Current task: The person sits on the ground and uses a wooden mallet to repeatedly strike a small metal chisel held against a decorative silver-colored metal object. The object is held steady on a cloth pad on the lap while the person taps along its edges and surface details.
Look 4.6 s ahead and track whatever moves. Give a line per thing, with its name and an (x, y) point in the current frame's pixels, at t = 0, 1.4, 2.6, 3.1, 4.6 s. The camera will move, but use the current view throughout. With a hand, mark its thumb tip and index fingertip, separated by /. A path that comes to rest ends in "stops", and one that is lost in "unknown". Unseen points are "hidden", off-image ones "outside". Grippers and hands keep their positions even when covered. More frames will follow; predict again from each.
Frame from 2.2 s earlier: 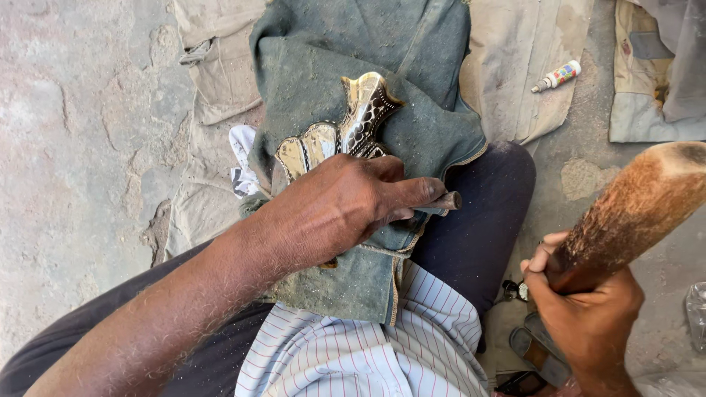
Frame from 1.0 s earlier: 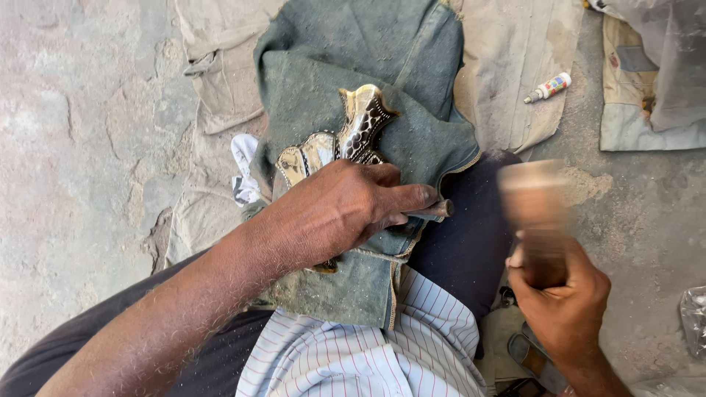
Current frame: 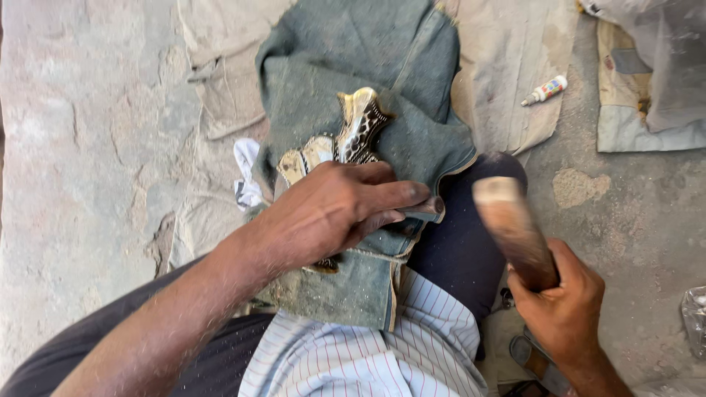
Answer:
wooden mallet stick: (516, 234) (510, 211) (594, 182) (501, 214) (503, 211)
small metal chisel: (425, 206) (416, 196) (421, 198) (417, 195) (415, 196)
left hand: (407, 215)/(434, 190) (390, 213)/(415, 178) (394, 214)/(422, 183) stops
right hand: (516, 265)/(531, 252) (529, 245)/(546, 222) (502, 233)/(518, 212) (524, 245)/(541, 225) (528, 243)/(544, 228)

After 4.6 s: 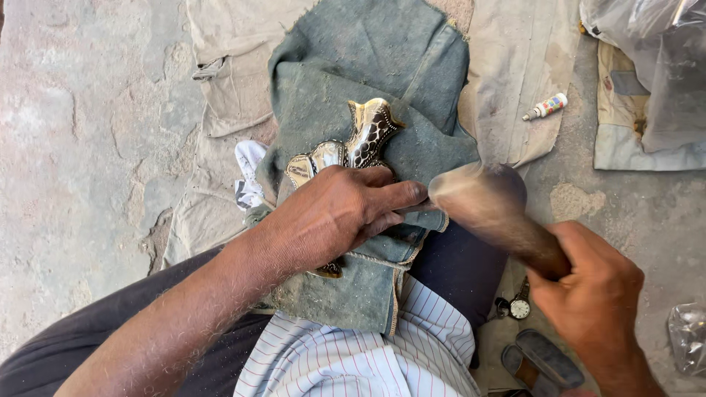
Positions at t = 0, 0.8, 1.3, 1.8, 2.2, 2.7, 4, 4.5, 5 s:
wooden mallet stick: (500, 221) (565, 214) (610, 197) (624, 213) (571, 252) (490, 260) (489, 261) (496, 214) (490, 232)
small metal chisel: (419, 205) (422, 201) (423, 201) (423, 201) (350, 203) (352, 197) (386, 184) (377, 186) (326, 173)
engraved metal vase: (346, 162) (344, 162) (347, 161) (346, 162) (349, 176) (349, 176) (350, 178) (335, 180) (299, 161)
left hand: (403, 221)/(427, 192) (404, 215)/(428, 185) (403, 217)/(426, 188) (400, 216)/(422, 190) (358, 233)/(361, 198) (354, 232)/(351, 199) (382, 216)/(381, 186) (371, 225)/(368, 199) (331, 212)/(334, 179)
right hand: (523, 252)/(538, 238) (527, 250)/(545, 237) (523, 252)/(536, 227) (532, 247)/(552, 237) (494, 276)/(512, 262) (461, 268)/(473, 256) (461, 270)/(472, 258) (457, 242)/(472, 230) unknown

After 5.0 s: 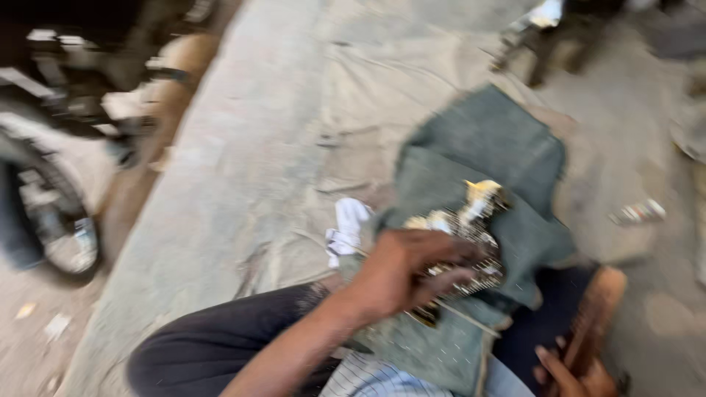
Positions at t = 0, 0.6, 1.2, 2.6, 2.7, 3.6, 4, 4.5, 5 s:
wooden mallet stick: (594, 357) (585, 383) outside (631, 381) (687, 394) (605, 377) (600, 381) (622, 383) (662, 388)
small metal chisel: (481, 253) (549, 281) (579, 303) (571, 313) stops
engraved metal vase: (461, 237) (510, 250) (491, 246) (479, 249) stops
left hand: (478, 287)/(487, 259) (532, 310)/(535, 292) (554, 317)/(584, 302) (542, 319)/(568, 303) (544, 320)/(574, 305) (546, 314)/(567, 301) (541, 312)/(573, 304) (543, 315)/(571, 302) (548, 318)/(578, 306)

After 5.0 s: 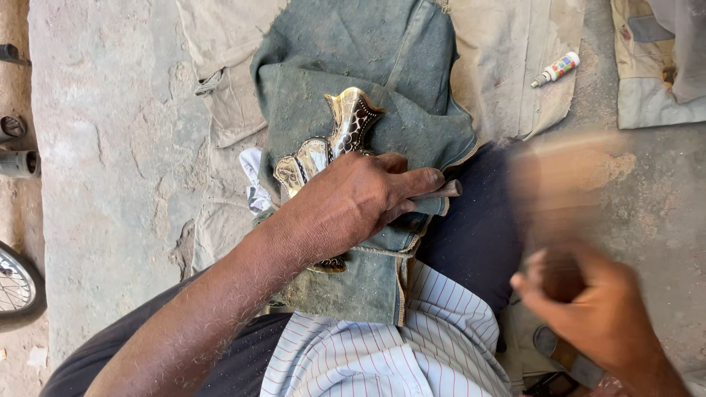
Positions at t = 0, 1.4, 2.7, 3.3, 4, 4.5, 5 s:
wooden mallet stick: (560, 218) (578, 234) (530, 165) (513, 180) (648, 151) (643, 194) (577, 178)
small metal chisel: (440, 191) (435, 199) (408, 164) (416, 173) (413, 173) (415, 179) (420, 179)
left hand: (419, 203)/(446, 178) (415, 206)/(445, 181) (398, 192)/(410, 150) (398, 198)/(408, 163) (401, 197)/(413, 158) (396, 200)/(413, 166) (396, 201)/(416, 167)
right hand: (518, 276)/(535, 269) (505, 288)/(531, 271) (566, 215)/(579, 173) (551, 228)/(560, 184) (551, 224)/(567, 192) (548, 225)/(563, 199) (543, 235)/(556, 201)

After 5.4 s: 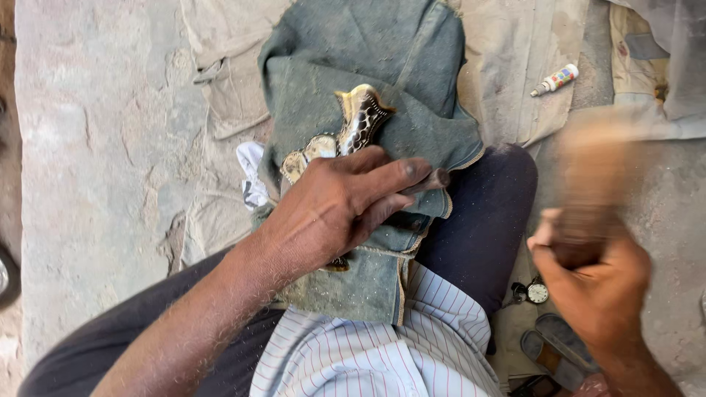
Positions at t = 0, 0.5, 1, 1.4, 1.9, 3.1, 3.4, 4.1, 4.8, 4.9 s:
wooden mallet stick: (593, 193) (582, 173) (612, 194) (565, 220) (567, 226) (593, 218) (520, 227) (590, 212) (591, 214) (539, 213)
small metal chisel: (427, 182) (415, 167) (440, 174) (459, 185) (457, 193) (457, 193) (458, 192) (457, 188) stops
left hand: (408, 199)/(427, 168) (405, 195)/(412, 165) (428, 195)/(438, 165) (440, 204)/(464, 172) (440, 207)/(469, 178) (439, 205)/(473, 176) (442, 207)/(476, 177) (439, 206)/(471, 173) (439, 199)/(468, 169) (438, 200)/(469, 171)
right hand: (537, 242)/(549, 218) (558, 226)/(580, 199) (531, 248)/(548, 221) (525, 272)/(544, 244) (532, 271)/(547, 245) (521, 267)/(535, 239) (520, 266)/(535, 236) (527, 257)/(541, 236) stops

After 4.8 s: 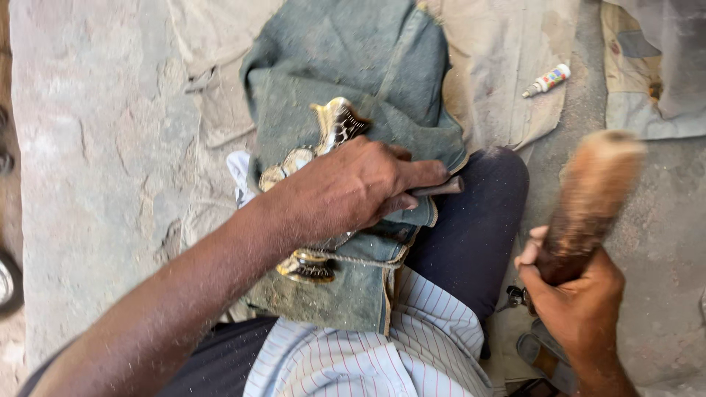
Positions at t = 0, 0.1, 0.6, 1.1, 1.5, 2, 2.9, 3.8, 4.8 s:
wooden mallet stick: (585, 210) (532, 210) (518, 208) (512, 206) (624, 211) (552, 195) (579, 199) (509, 214) (583, 216)
engraved metal vase: (313, 158) (312, 155) (311, 158) (310, 160) (314, 179) (315, 188) (319, 196) (318, 198) (319, 188)
right hand: (518, 258)/(530, 235) (519, 256)/(532, 234) (521, 255)/(531, 231) (520, 253)/(533, 224) (531, 245)/(546, 220) (524, 249)/(537, 219) (519, 249)/(535, 218) (510, 262)/(521, 234) (519, 267)/(547, 232)

